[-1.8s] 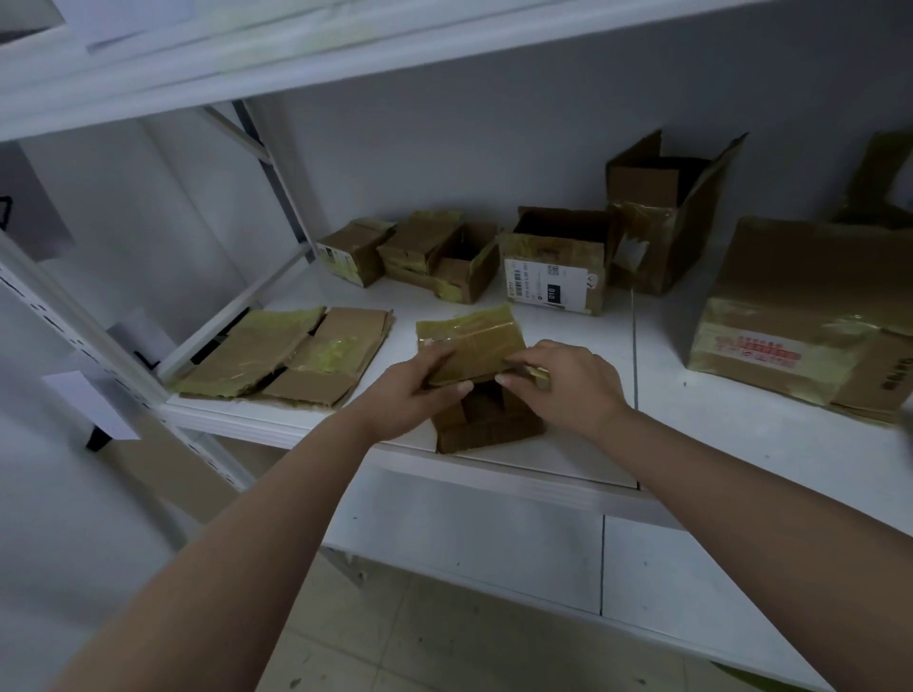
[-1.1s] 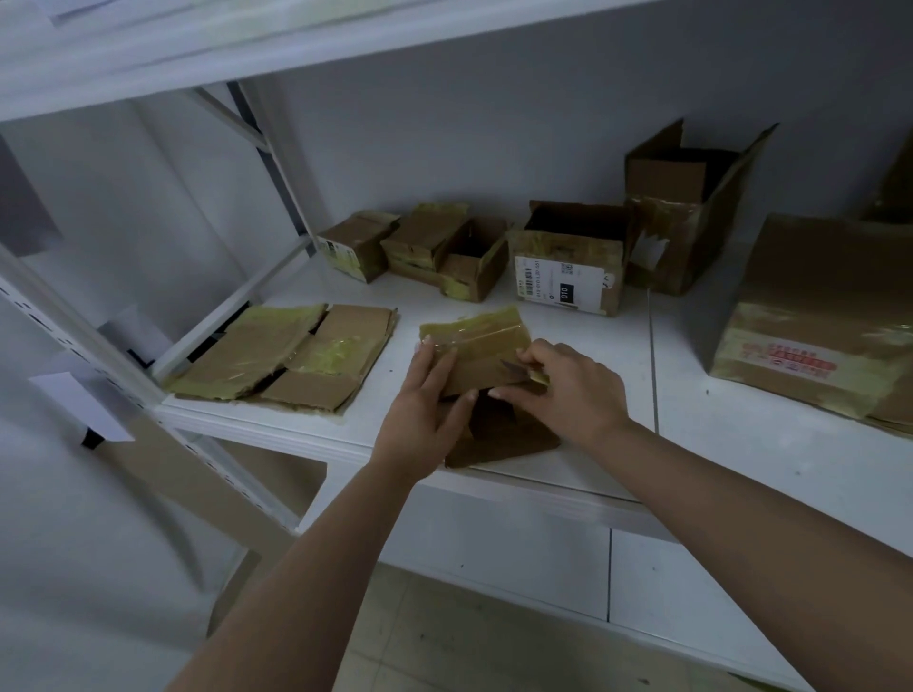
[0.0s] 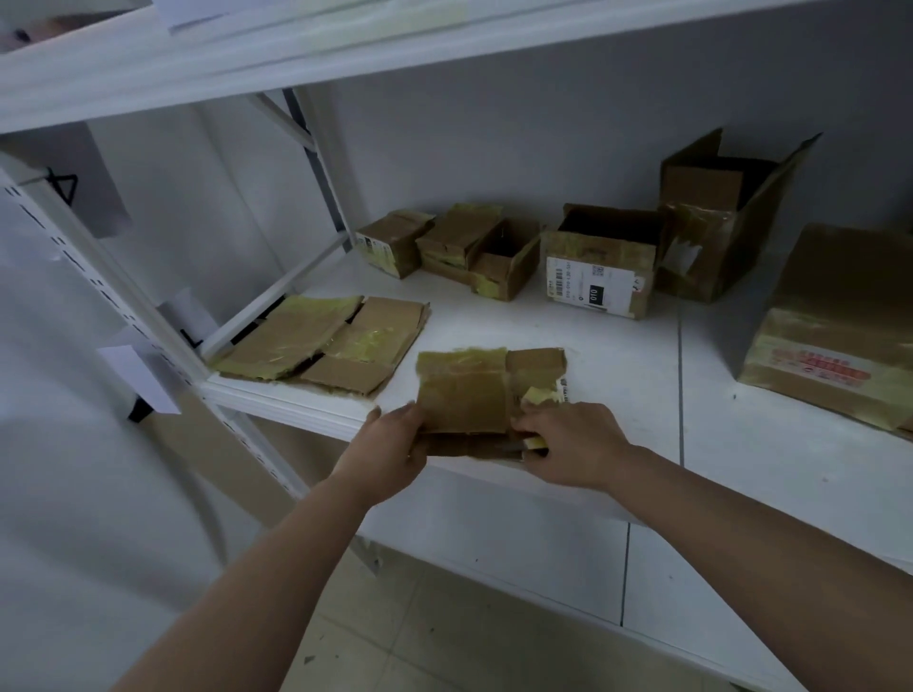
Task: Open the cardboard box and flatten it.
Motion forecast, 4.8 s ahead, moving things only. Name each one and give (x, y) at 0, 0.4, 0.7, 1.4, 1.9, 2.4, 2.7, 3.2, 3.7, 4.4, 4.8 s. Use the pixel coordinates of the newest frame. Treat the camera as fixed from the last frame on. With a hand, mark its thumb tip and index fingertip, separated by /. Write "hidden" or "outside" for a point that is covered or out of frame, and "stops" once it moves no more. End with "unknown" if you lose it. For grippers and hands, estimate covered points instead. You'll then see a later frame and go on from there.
small taped cardboard box with yellow tape scrap: (489, 401) (495, 409) (499, 407) (487, 404) (495, 408) (508, 406) (501, 393) (375, 324) (294, 324) (291, 338) (293, 340)
yellow utility knife: (534, 444) (549, 421) (536, 422) (511, 424) (512, 421) (564, 390) (551, 371) (441, 312) (352, 329) (349, 351) (369, 336)
left hand: (418, 440)/(423, 431) (479, 403)/(472, 380) (499, 419)/(490, 366) (489, 420)/(475, 369) (496, 421)/(478, 373) (464, 404)/(413, 394) (478, 392)/(412, 374) (361, 329)/(316, 285) (288, 324)/(266, 285) (328, 353)/(329, 323) (333, 363)/(332, 326)
right hand: (520, 444)/(507, 424) (531, 420)/(522, 421) (519, 397)/(512, 352) (505, 412)/(510, 363) (501, 413)/(505, 359) (559, 400)/(576, 375) (547, 379)/(559, 355) (443, 327)/(446, 301) (351, 341)/(346, 340) (357, 348)/(350, 340) (367, 349)/(361, 340)

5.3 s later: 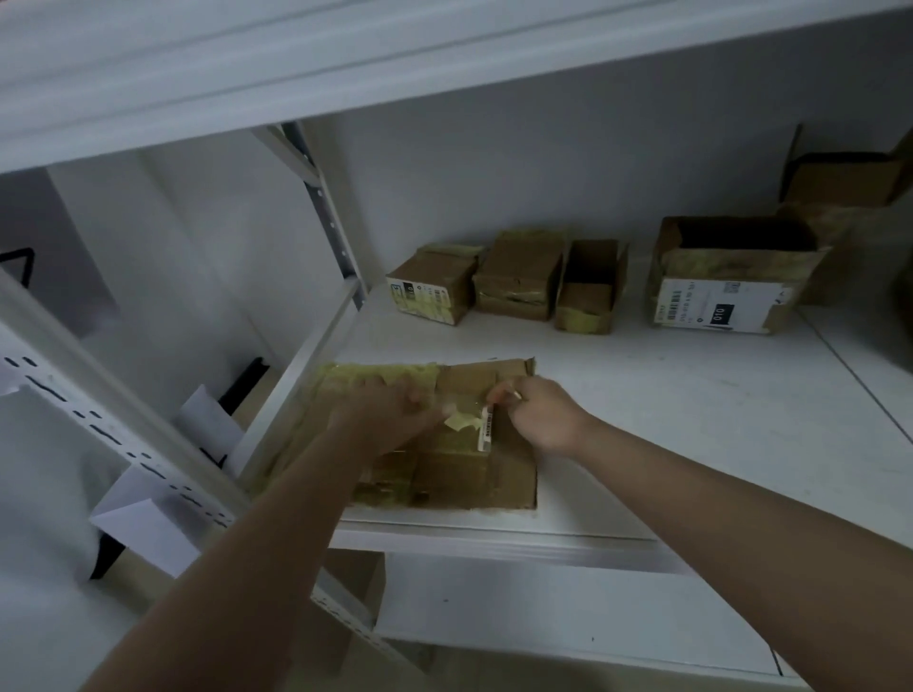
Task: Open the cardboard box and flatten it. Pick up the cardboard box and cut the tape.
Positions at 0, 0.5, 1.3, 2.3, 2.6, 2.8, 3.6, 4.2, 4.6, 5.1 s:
small taped cardboard box with white label: (432, 284) (431, 279) (563, 295) (661, 404) (759, 420) (720, 422) (746, 426) (724, 427) (744, 439) (728, 436)
small brown cardboard box with yellowish tape: (519, 274) (522, 271) (650, 279) (688, 286) (676, 293) stops
yellow utility knife: (512, 395) hidden hidden (782, 342) (894, 400) outside outside (898, 434) (865, 421) (883, 440)
left hand: (448, 407)/(408, 388) (470, 310)/(454, 276) (568, 307)/(569, 291) (700, 462)/(672, 402) (881, 460)/(800, 411) (805, 486)/(752, 419) (833, 415)/(768, 419) (819, 438)/(776, 394) (859, 446)/(795, 397) (852, 440)/(772, 394)
right hand: (511, 398)/(487, 404) (524, 296)/(508, 262) (686, 295)/(685, 247) (778, 352)/(755, 308) (908, 416)/(890, 393) outside outside (912, 457)/outside (863, 437)/(872, 451) (882, 458)/(897, 474)

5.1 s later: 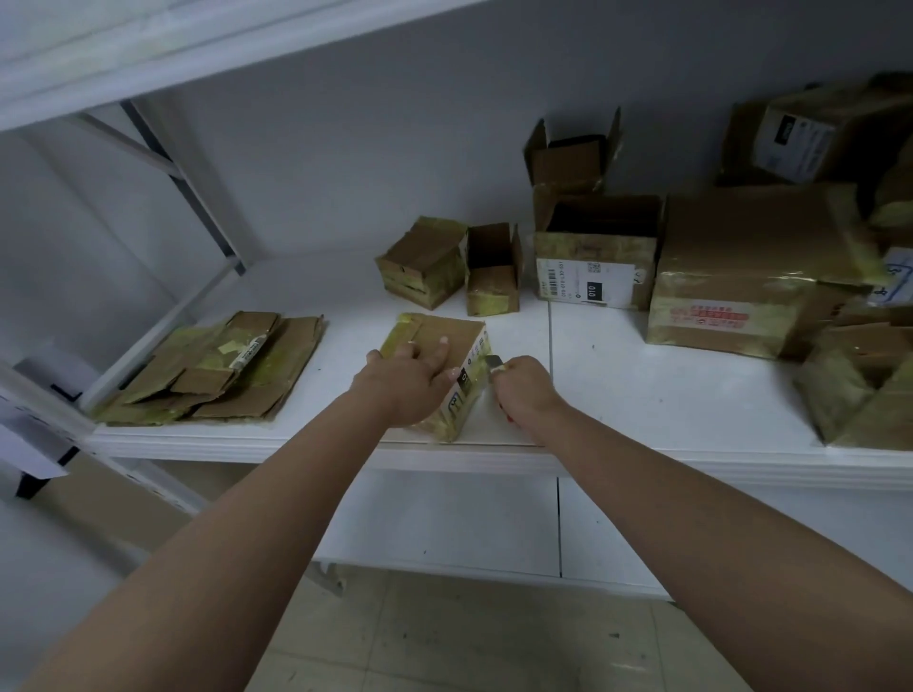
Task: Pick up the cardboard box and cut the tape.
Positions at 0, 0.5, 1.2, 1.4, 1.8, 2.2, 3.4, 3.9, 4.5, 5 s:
small taped cardboard box with white label: (439, 371) (430, 364) (431, 363) (432, 366) (403, 376) (399, 375) (429, 360) (423, 360) (428, 360) (424, 367)
yellow utility knife: (496, 365) (485, 346) (483, 399) (457, 461) (512, 379) (481, 375) (517, 382) (501, 395) (495, 387) (520, 386)
left hand: (452, 362)/(439, 335) (456, 357)/(442, 329) (457, 355)/(440, 328) (462, 360)/(443, 332) (379, 409)/(404, 356) (390, 396)/(403, 353) (410, 398)/(437, 334) (454, 375)/(430, 329) (457, 367)/(433, 322) (412, 394)/(428, 349)
right hand: (500, 379)/(497, 389) (494, 358)/(495, 362) (495, 409)/(497, 421) (473, 467)/(475, 473) (515, 387)/(514, 396) (487, 378)/(488, 376) (520, 386)/(526, 383) (510, 399)/(516, 392) (518, 411)/(507, 386) (514, 392)/(525, 399)

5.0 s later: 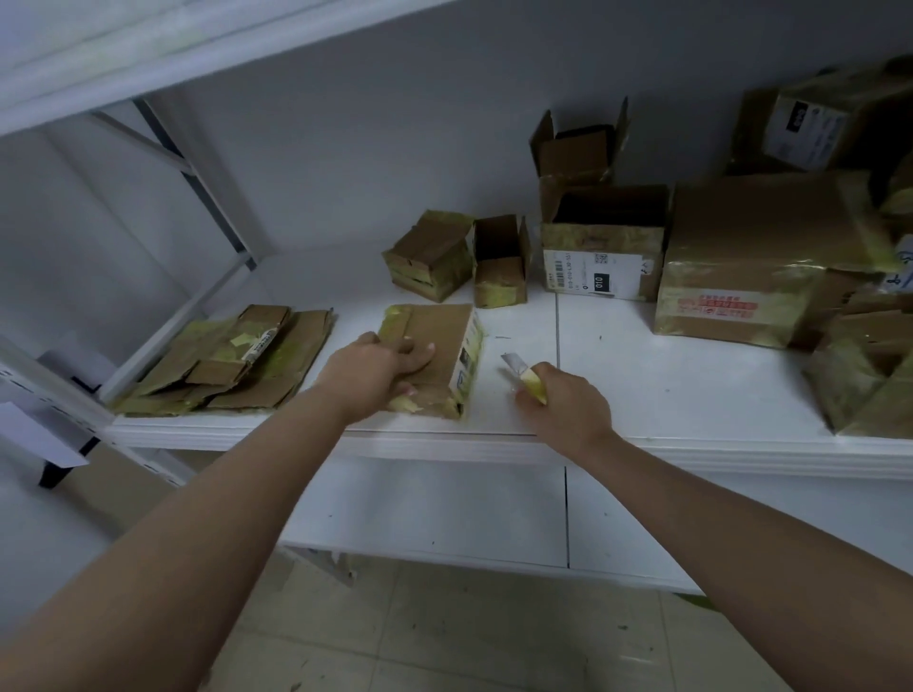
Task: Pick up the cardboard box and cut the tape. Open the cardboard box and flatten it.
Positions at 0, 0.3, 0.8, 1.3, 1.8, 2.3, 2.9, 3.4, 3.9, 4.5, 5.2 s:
small taped cardboard box with white label: (432, 358) (430, 359) (418, 368) (418, 368) (423, 370) (419, 372) (424, 370) (415, 368) (413, 372) (390, 392) (403, 383)
yellow utility knife: (526, 377) (508, 365) (454, 419) (453, 421) (470, 412) (453, 393) (470, 348) (454, 370) (451, 374) (480, 392) (498, 352)
left hand: (420, 384)/(436, 340) (453, 377)/(425, 364) (391, 391)/(402, 357) (390, 400)/(403, 370) (425, 423)/(407, 368) (418, 424)/(407, 368) (401, 360)/(397, 353) (424, 387)/(395, 366) (409, 404)/(392, 377) (360, 444)/(348, 394) (378, 414)/(374, 387)
right hand: (521, 382)/(532, 389) (513, 368)/(506, 373) (466, 410)/(436, 394) (473, 418)/(442, 408) (479, 415)/(466, 403) (465, 392)/(457, 359) (475, 346)/(465, 328) (427, 378)/(455, 345) (438, 382)/(451, 346) (474, 392)/(457, 383) (505, 358)/(494, 341)

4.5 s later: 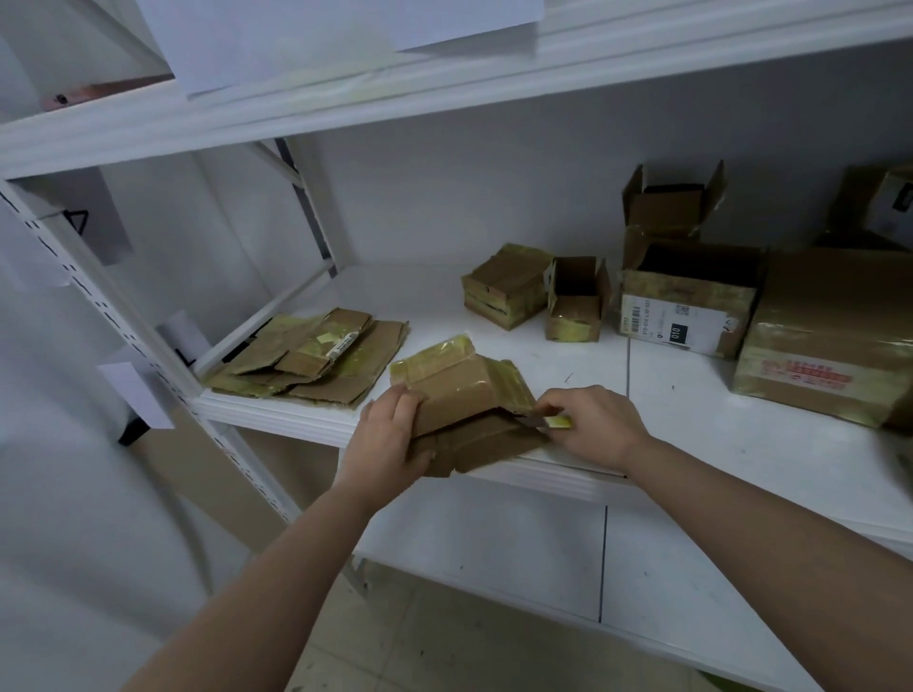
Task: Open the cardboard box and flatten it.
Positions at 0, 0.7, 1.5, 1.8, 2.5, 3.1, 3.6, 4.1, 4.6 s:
small taped cardboard box with white label: (464, 407) (479, 399) (473, 410) (475, 414) (475, 417) (478, 408) (478, 407) (427, 360) (276, 300)
yellow utility knife: (551, 421) (571, 385) (506, 398) (497, 398) (502, 396) (548, 367) (536, 379) (489, 335) (356, 297)
left hand: (428, 451)/(424, 402) (457, 424)/(450, 399) (493, 409)/(471, 369) (492, 411)/(477, 381) (494, 418)/(473, 376) (444, 399)/(406, 375) (429, 419)/(398, 392) (378, 368)/(378, 359) (262, 300)/(248, 286)
right hand: (545, 420)/(529, 408) (579, 392)/(569, 373) (500, 395)/(492, 363) (494, 403)/(494, 369) (492, 394)/(483, 372) (537, 372)/(545, 354) (531, 385)/(538, 372) (494, 346)/(491, 314) (349, 306)/(352, 278)

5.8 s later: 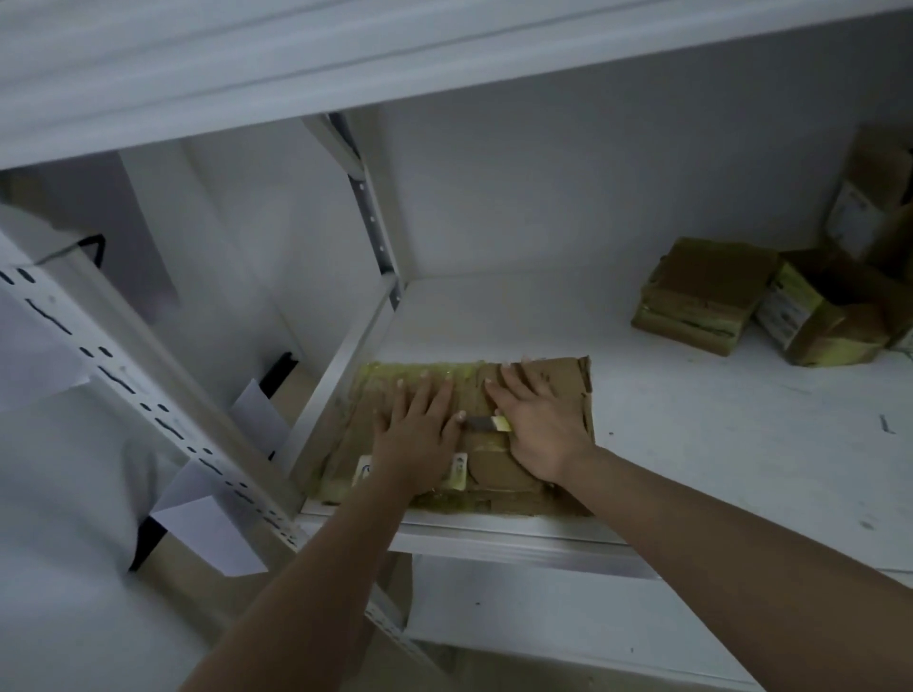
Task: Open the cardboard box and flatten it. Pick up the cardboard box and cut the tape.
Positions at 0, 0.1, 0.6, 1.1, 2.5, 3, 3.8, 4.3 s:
small taped cardboard box with white label: (459, 435) (461, 437) (459, 439) (456, 430) (440, 415) stops
small brown cardboard box with yellowish tape: (702, 294) (702, 294) (702, 294) (702, 294) (704, 285) (678, 339) (739, 360) (831, 450)
small narrow open cardboard box: (827, 310) (827, 310) (827, 310) (827, 310) (827, 310) (811, 309) outside outside
yellow utility knife: (492, 424) (494, 431) (495, 437) (532, 384) (863, 376) (860, 348) (857, 396) outside
left hand: (457, 412)/(445, 378) (458, 417)/(447, 377) (473, 425)/(444, 383) (479, 419)/(449, 386) (762, 322)/(732, 267) (689, 368)/(688, 333) (740, 448)/(774, 419) (811, 429)/(799, 397)
right hand: (519, 419)/(489, 371) (519, 431)/(491, 373) (509, 436)/(493, 380) (549, 399)/(530, 403) (873, 385)/(834, 369) (863, 361)/(846, 367) (840, 397)/(808, 403) outside

